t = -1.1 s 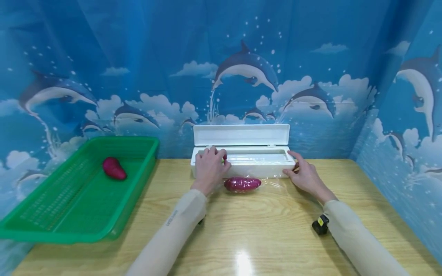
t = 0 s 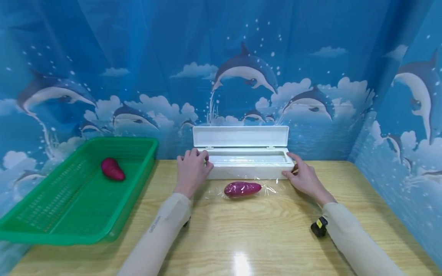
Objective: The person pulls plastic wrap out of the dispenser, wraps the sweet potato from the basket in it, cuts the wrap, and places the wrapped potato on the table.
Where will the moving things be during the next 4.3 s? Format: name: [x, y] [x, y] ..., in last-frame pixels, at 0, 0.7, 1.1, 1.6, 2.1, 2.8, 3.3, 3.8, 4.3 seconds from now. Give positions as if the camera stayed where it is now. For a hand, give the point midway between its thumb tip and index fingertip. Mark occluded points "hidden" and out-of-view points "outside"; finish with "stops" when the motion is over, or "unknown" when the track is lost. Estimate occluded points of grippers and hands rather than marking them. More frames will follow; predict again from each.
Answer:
purple sweet potato in plastic wrap: [242, 189] [242, 189] [242, 189] [242, 189] [244, 197] [245, 202] [245, 201] [243, 198] [243, 197]
left hand: [209, 162] [201, 162] [202, 161] [214, 167] [215, 184] [219, 225] [219, 223] [216, 216] [216, 205]
right hand: [286, 162] [285, 162] [286, 162] [284, 162] [290, 171] [299, 191] [250, 205] [246, 198] [248, 194]

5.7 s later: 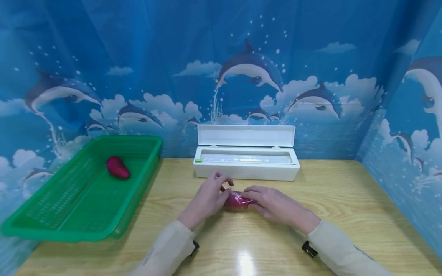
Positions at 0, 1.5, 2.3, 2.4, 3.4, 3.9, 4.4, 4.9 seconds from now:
purple sweet potato in plastic wrap: [239, 200] [241, 196] [242, 195] [242, 195] [246, 198] [291, 196] [334, 177] [343, 175]
left hand: [229, 188] [237, 197] [237, 193] [237, 191] [239, 190] [225, 168] stops
right hand: [244, 202] [249, 191] [250, 188] [249, 190] [251, 201] [298, 195] [344, 180] [352, 176]

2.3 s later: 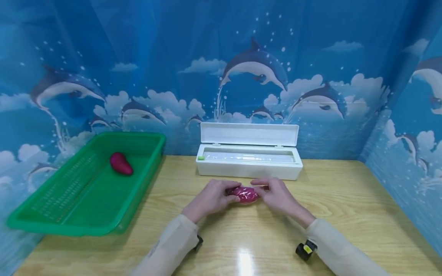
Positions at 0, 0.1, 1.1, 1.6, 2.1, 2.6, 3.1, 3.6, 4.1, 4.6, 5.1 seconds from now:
purple sweet potato in plastic wrap: [244, 194] [244, 193] [248, 197] [294, 196] [338, 178] [346, 176] stops
left hand: [240, 192] [240, 190] [241, 189] [228, 166] [232, 165] [231, 166] [231, 166] [231, 167] [230, 167] [230, 160] [229, 156]
right hand: [252, 186] [251, 188] [254, 200] [301, 194] [347, 180] [355, 177] [355, 177] [355, 180] [359, 175] [322, 168] [284, 154]

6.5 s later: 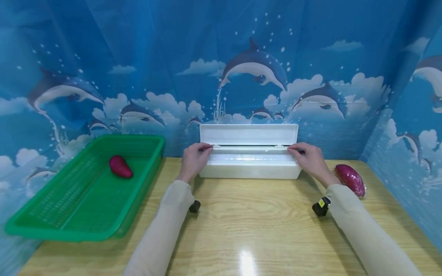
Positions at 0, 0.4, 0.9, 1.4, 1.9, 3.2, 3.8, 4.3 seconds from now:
clear plastic wrap sheet: [250, 152] [250, 151] [250, 150] [250, 150] [250, 149] [250, 143] [250, 140] [250, 137]
left hand: [212, 148] [211, 145] [211, 138] [211, 135] [209, 133] [209, 125] [208, 117] [206, 114]
right hand: [289, 149] [288, 146] [290, 142] [291, 136] [291, 132] [295, 122] [296, 116] [298, 110]

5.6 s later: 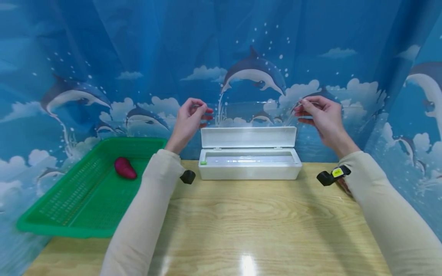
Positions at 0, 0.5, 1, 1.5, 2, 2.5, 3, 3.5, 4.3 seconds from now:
clear plastic wrap sheet: [251, 129] [252, 126] [253, 125] [253, 126] [256, 141] [257, 160] [257, 177] [255, 190] [254, 191]
left hand: [205, 104] [205, 100] [205, 98] [206, 101] [204, 126] [204, 157] [208, 184] [213, 210] [205, 207]
right hand: [301, 99] [304, 96] [307, 93] [312, 93] [318, 113] [324, 149] [322, 190] [315, 200] [310, 212]

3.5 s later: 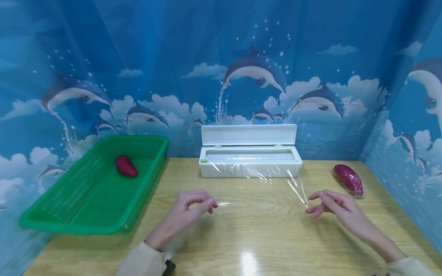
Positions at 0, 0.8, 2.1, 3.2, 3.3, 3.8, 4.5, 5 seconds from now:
clear plastic wrap sheet: [256, 188] [254, 189] [250, 197] stops
left hand: [214, 207] [206, 204] [215, 213] [145, 161] [141, 160] [134, 160] [127, 166] [124, 168]
right hand: [315, 198] [310, 209] [289, 205] stops

